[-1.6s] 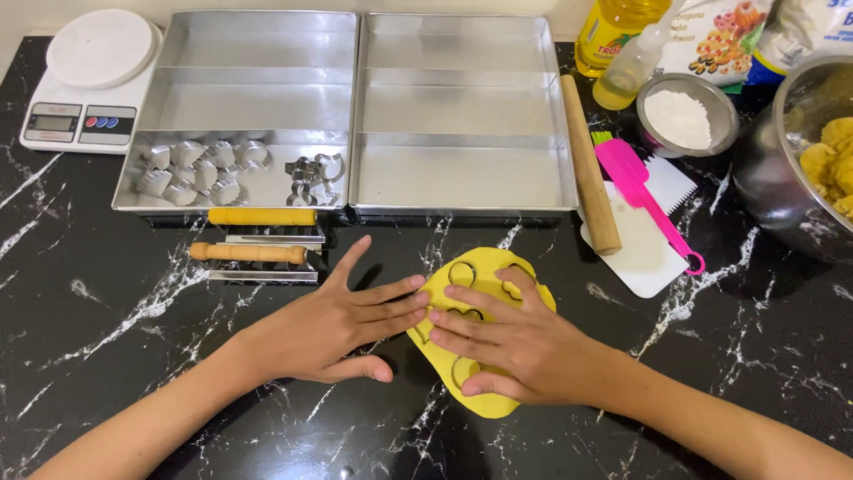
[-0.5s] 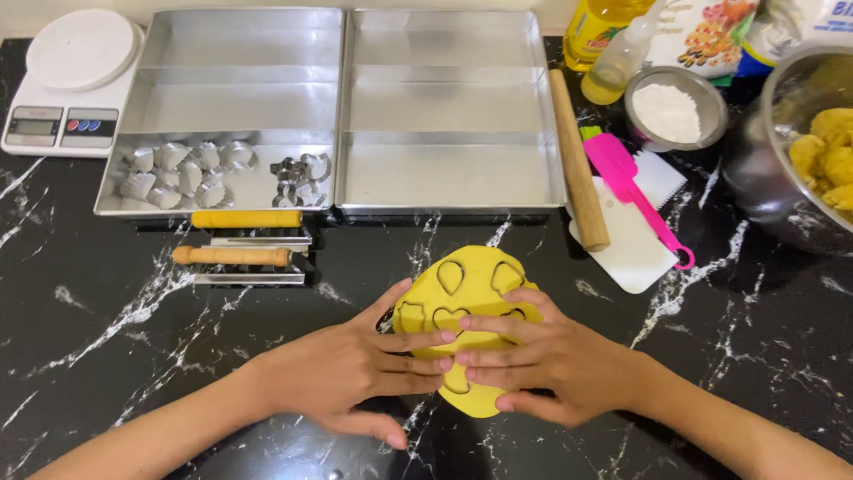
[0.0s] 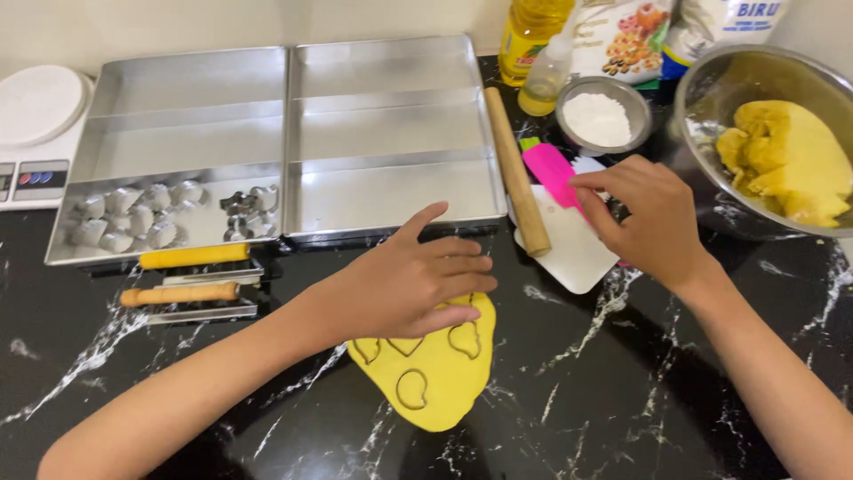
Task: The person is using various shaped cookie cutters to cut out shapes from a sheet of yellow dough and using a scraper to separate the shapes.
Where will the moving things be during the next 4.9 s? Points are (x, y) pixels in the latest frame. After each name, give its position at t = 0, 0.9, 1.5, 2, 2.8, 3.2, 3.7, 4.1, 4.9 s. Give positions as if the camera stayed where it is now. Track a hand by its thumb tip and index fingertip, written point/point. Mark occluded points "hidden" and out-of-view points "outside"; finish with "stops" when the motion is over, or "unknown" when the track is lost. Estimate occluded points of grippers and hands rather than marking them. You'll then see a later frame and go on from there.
curved white dough scraper: hidden hidden (544, 215) (557, 236) (563, 252) (556, 280) (551, 279) (550, 280) (533, 292)
rectangular white dough scraper: (570, 244) (578, 245) (598, 260) (627, 268) (620, 243) (621, 225) (628, 218) (630, 220) (634, 224)
pink silicone spatula: (570, 195) (579, 196) (593, 192) (608, 197) (594, 181) stops
serrated white scraper: (586, 171) (586, 171) (599, 175) (598, 177) (576, 192) stops
green silicone pastry brush: (529, 144) (529, 144) (530, 152) (533, 168) (524, 159) stops
left hand: (476, 321)/(489, 284) (515, 257)/(535, 223) (510, 259)/(521, 227) (516, 256)/(523, 222) (522, 313)/(533, 271) (509, 321)/(508, 300) (517, 311)/(509, 300) (516, 308)/(510, 299) (492, 325)/(512, 269)
right hand: (579, 196)/(578, 186) (591, 250)/(570, 225) (552, 253)/(541, 224) (548, 269)/(542, 212) (586, 231)/(567, 200) (567, 282)/(560, 227) (574, 305)/(562, 233) (572, 316)/(562, 237) (554, 327)/(550, 243)

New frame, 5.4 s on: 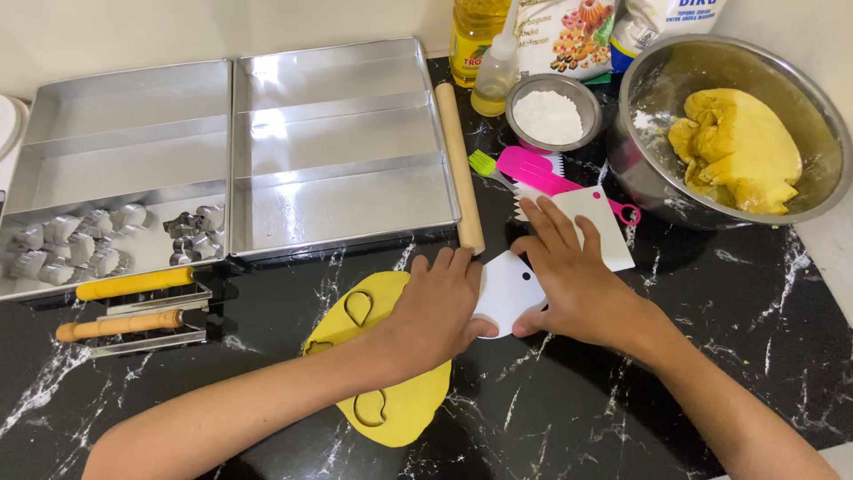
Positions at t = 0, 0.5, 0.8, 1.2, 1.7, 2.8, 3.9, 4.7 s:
curved white dough scraper: (504, 293) (504, 291) (503, 293) (505, 293) (515, 264) (487, 251) (497, 278) (494, 287)
left hand: (489, 333)/(468, 280) (490, 339)/(469, 278) (488, 342)/(466, 277) (488, 344)/(469, 269) (479, 290)/(470, 255) (444, 220)/(443, 226) (479, 291)/(511, 233) (486, 305)/(508, 250)
right hand: (521, 335)/(516, 250) (520, 334)/(514, 251) (522, 336)/(516, 252) (519, 327)/(522, 250) (525, 261)/(523, 233) (533, 258)/(510, 223) (509, 316)/(507, 190) (494, 335)/(493, 230)

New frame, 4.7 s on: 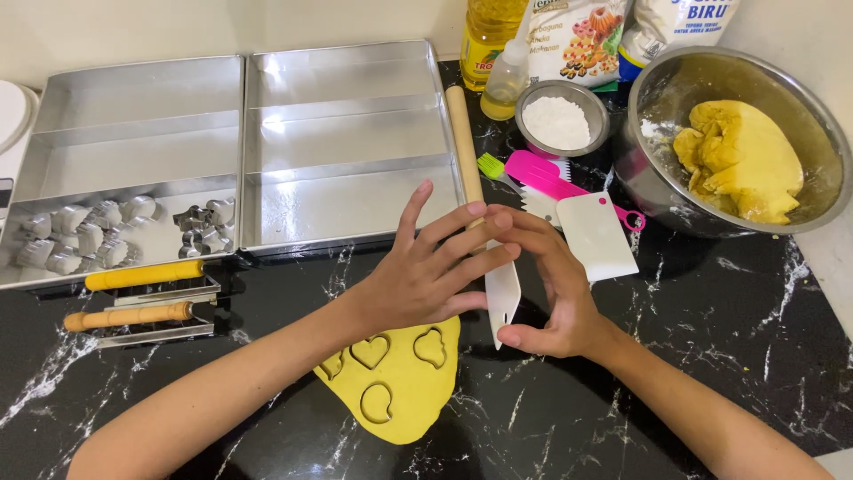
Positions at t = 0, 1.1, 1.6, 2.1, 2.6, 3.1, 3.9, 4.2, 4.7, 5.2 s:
curved white dough scraper: (501, 287) (423, 305) (359, 336) (352, 338) (347, 338) (348, 331) (338, 312) (339, 308) (341, 328) (341, 345)
left hand: (492, 304)/(515, 250) (341, 325)/(342, 313) (321, 336)/(323, 323) (326, 342)/(321, 332) (326, 342)/(321, 333) (325, 339)/(322, 331) (317, 322)/(319, 305) stops
right hand: (501, 333)/(501, 231) (435, 341)/(420, 262) (372, 385)/(349, 297) (360, 392)/(339, 307) (356, 393)/(331, 307) (359, 382)/(331, 300) (335, 332)/(320, 270) (338, 326)/(323, 268) (348, 367)/(319, 292) (348, 396)/(314, 319)

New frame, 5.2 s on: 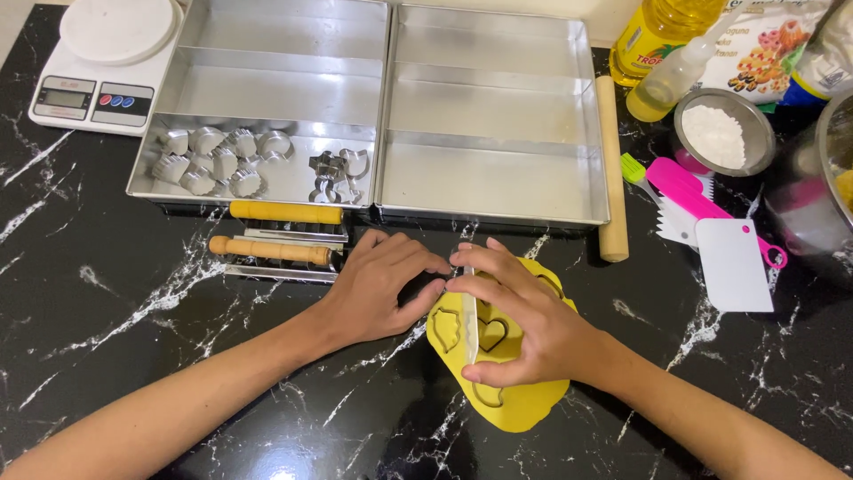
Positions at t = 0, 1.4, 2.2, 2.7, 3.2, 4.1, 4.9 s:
curved white dough scraper: (471, 320) (477, 323) (479, 328) (471, 334) (468, 344) stops
left hand: (436, 288)/(441, 273) (437, 287)/(442, 273) (437, 301)/(440, 295) (436, 313)/(443, 304) (434, 304)/(443, 298) (434, 297)/(438, 297) (434, 295)/(439, 293)
right hand: (466, 371)/(450, 289) (475, 376)/(459, 293) (484, 376)/(459, 295) (466, 388)/(455, 300) (458, 407)/(446, 325) (459, 414)/(442, 340) (461, 418)/(442, 346)

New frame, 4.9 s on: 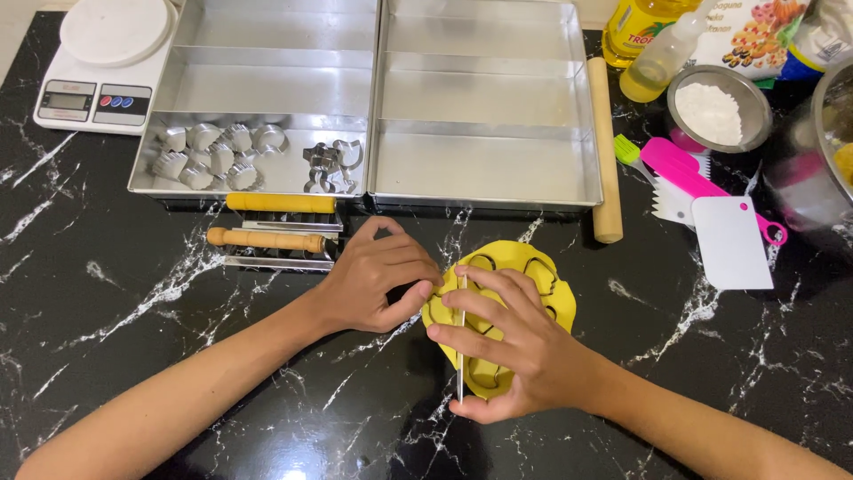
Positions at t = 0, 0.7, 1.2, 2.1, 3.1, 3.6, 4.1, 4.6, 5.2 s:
curved white dough scraper: (461, 337) (465, 335) (465, 348) (487, 358) (538, 262) (574, 255) (555, 254) (559, 273) (543, 272)
left hand: (427, 284)/(431, 282) (428, 284)/(432, 282) (430, 284)/(433, 282) (429, 284)/(432, 282) (437, 328)/(457, 310) (440, 282)/(423, 277) (471, 293)/(482, 264) (538, 312)/(569, 219) (526, 308)/(546, 221)
right hand: (456, 405)/(432, 333) (462, 394)/(442, 311) (457, 410)/(440, 346) (490, 423)/(467, 333) (535, 303)/(539, 229) (577, 307)/(583, 202) (591, 277)/(538, 198) (594, 278)/(557, 186) (534, 329)/(560, 225)

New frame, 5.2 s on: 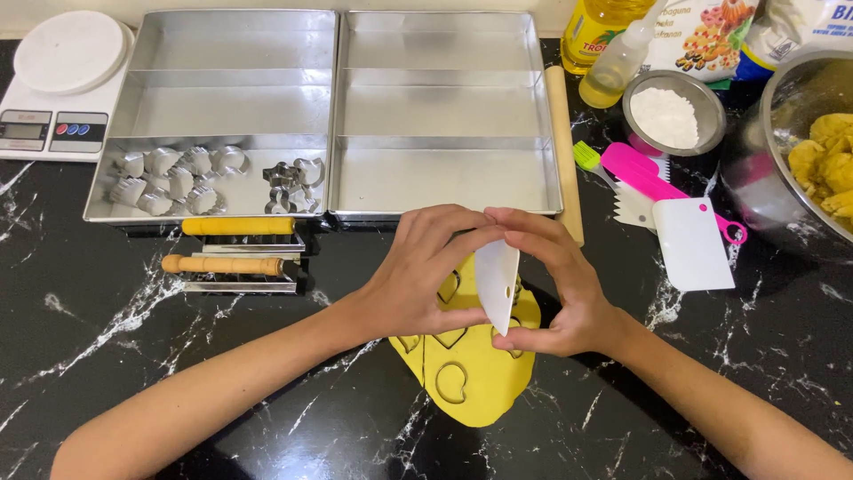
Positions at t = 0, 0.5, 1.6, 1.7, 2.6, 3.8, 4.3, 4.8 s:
curved white dough scraper: (497, 281) (488, 278) (496, 240) (494, 240) (485, 245) (472, 244) (478, 262) (479, 279)
left hand: (486, 317)/(496, 231) (466, 311)/(475, 230) (442, 274)/(450, 269) (444, 275)/(450, 269) (442, 272)/(449, 268) (437, 265)/(447, 262) (431, 256)/(444, 251) (451, 267)/(461, 230)
right hand: (493, 338)/(506, 236) (497, 319)/(492, 233) (500, 274)/(501, 183) (500, 276)/(499, 184) (488, 275)/(485, 190) (476, 282)/(462, 198) (482, 305)/(477, 222) (480, 327)/(479, 251)

